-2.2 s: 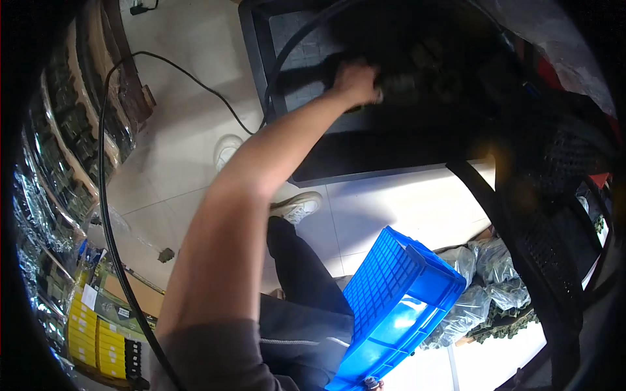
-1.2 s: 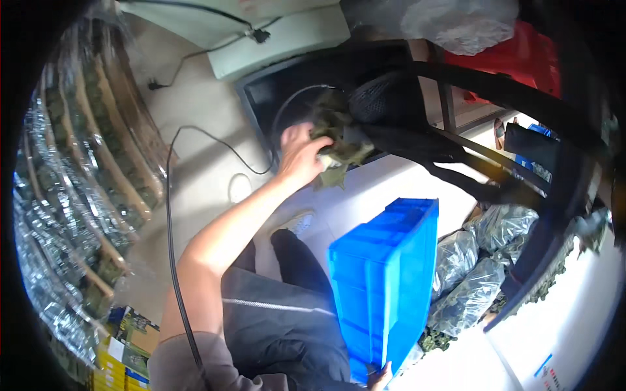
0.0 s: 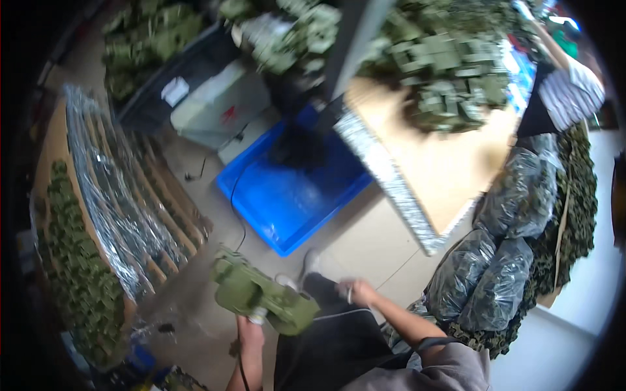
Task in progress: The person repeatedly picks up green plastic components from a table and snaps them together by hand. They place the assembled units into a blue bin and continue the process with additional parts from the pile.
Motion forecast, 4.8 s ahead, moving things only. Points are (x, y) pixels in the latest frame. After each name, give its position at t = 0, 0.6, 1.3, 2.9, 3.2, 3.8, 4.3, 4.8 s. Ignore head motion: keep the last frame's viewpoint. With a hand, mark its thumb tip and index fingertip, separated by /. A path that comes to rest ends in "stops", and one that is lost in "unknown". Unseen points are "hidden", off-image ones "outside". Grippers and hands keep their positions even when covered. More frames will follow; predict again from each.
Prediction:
green plastic toy car chassis: (262, 291) (425, 156) (473, 168) stops
green plastic toy car body: (266, 296) (454, 158) (553, 127) (534, 102) (548, 103) (542, 117) (518, 102) (542, 110)
left hand: (255, 307)/(249, 295) (426, 176)/(417, 166) (452, 184)/(424, 184) (535, 79)/(511, 78) (552, 93)/(531, 79) (548, 121)/(537, 102) (516, 83)/(505, 90) (533, 92)/(522, 89)
right hand: (347, 284)/(343, 277) (507, 186)/(494, 162) (561, 137)/(557, 125) (516, 71)/(516, 65) (543, 85)/(540, 77) (539, 108)/(536, 101) (504, 76)/(498, 70) (555, 120)/(553, 116)

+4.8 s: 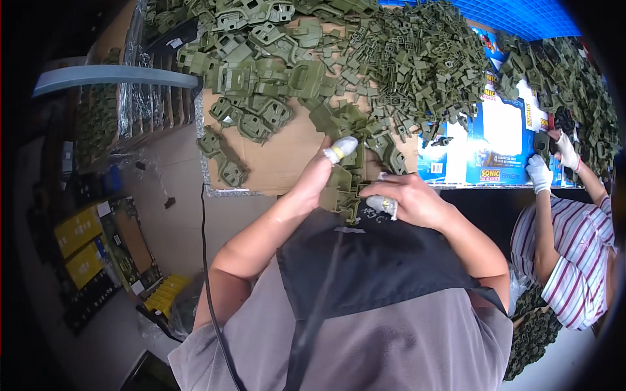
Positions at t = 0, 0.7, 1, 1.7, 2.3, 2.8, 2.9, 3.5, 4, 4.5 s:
green plastic toy car body: (347, 171) (346, 182) (330, 148) (338, 121) (361, 153) (342, 184) (341, 184) (355, 181) (334, 180) (352, 152)
green plastic toy car chassis: (385, 149) (385, 149) (384, 146) (350, 155) (369, 165) (347, 189) (346, 188) (354, 172) (334, 180) (362, 146)
left hand: (347, 142)/(357, 134) (355, 153)/(355, 141) (309, 121)/(328, 118) (354, 140)/(317, 100) (366, 170)/(348, 90) (347, 194)/(369, 161) (348, 193)/(371, 164) (327, 195)/(325, 137) (329, 198)/(328, 157) (351, 177)/(317, 108)
right hand: (380, 203)/(364, 192) (384, 207)/(360, 200) (386, 170)/(400, 135) (356, 172)/(368, 124) (387, 176)/(385, 134) (376, 194)/(368, 167) (376, 195)/(367, 169) (390, 195)/(387, 164) (346, 195)/(325, 149) (371, 160)/(384, 99)

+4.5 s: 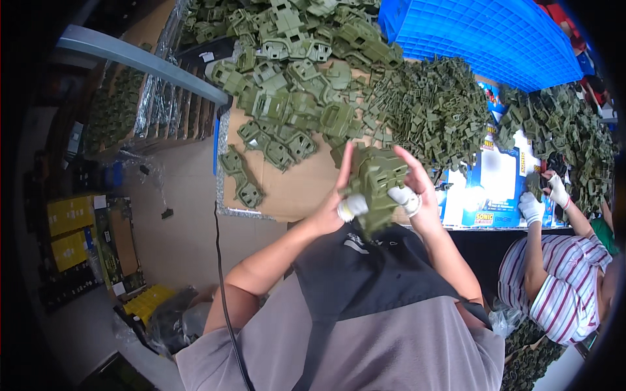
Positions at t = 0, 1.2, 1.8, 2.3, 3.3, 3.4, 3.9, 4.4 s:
green plastic toy car body: (374, 186) (386, 206) (381, 217) (408, 179) (400, 194) (398, 195) (518, 132) hidden
green plastic toy car chassis: (383, 181) (388, 213) (383, 221) (413, 173) (403, 196) (402, 197) (519, 134) hidden
left hand: (372, 206)/(348, 145) (351, 231)/(348, 171) (356, 231)/(358, 190) (381, 182)/(379, 144) (381, 202)/(399, 167) (377, 205)/(399, 171) (306, 125)/(298, 98) (324, 144)/(358, 128)
right hand: (388, 193)/(404, 144) (410, 232)/(419, 198) (400, 238)/(407, 206) (441, 202)/(438, 185) (404, 207)/(407, 179) (405, 208)/(409, 183) (528, 156)/(528, 149) (479, 125)/(485, 106)

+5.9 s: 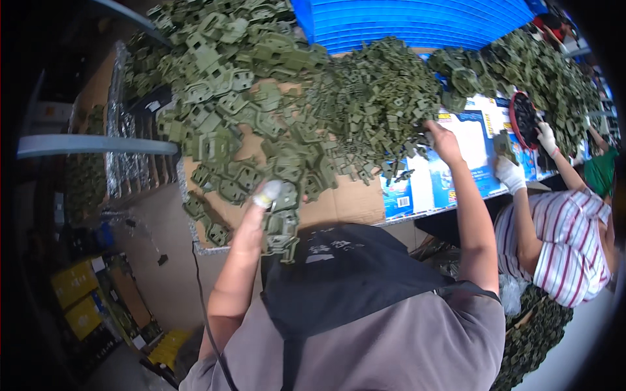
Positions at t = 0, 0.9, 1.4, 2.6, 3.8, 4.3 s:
green plastic toy car body: (284, 203) (299, 232) (302, 232) (306, 231) (265, 204) (283, 183)
green plastic toy car chassis: hidden (310, 149) (310, 149) (310, 149) (308, 148) (301, 206)
left hand: (273, 184)/(290, 180) (319, 225)/(321, 193) (311, 230)/(315, 201) (308, 197)/(318, 191) (245, 189)/(267, 184) (300, 189)/(268, 164)
right hand: (430, 136)/(426, 128) (357, 209)/(339, 197) (342, 214)/(329, 201) (349, 252)/(331, 243) (319, 173)/(322, 147) (307, 214)/(311, 171)

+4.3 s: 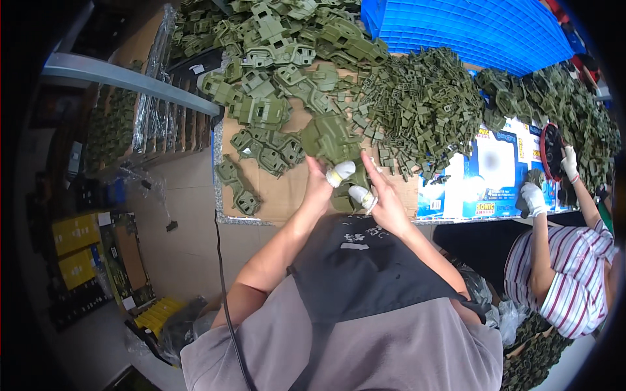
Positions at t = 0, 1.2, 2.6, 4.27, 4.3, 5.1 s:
green plastic toy car body: (339, 156) (350, 217) (364, 188) hidden hidden hidden
green plastic toy car chassis: (349, 184) (354, 221) (366, 195) hidden hidden hidden
green plastic toy car body: (335, 147) (335, 147) hidden (350, 179) (350, 190) (281, 176)
left hand: (350, 168)/(321, 138) (347, 226)/(367, 196) (356, 201)/(332, 140) (317, 166)/(340, 170) (319, 171)/(341, 177) (273, 185)/(291, 171)
right hand: (353, 194)/(366, 152) (375, 230)/(370, 205) (375, 210)/(386, 152) (445, 140)/(440, 109) (416, 158)/(404, 125) (355, 198)/(350, 176)

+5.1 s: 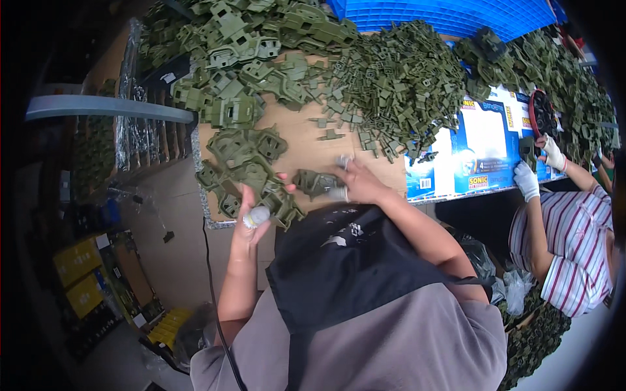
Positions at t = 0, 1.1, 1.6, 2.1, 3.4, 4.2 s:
green plastic toy car body: (256, 178) (326, 196) (309, 167) (313, 174) (267, 170) (303, 156)
green plastic toy car chassis: (315, 183) hidden (343, 188) (343, 188) (318, 183) (322, 182)
left hand: (250, 187)/(268, 169) (340, 204)/(343, 166) (309, 150)/(306, 134) (299, 153)/(313, 148) (252, 159)/(259, 149) (311, 158)/(292, 139)
right hand: (340, 186)/(332, 164) (365, 180)/(357, 168) (422, 161)/(418, 140) (395, 226)/(373, 212) (354, 188)/(334, 169) (347, 189)/(341, 161)

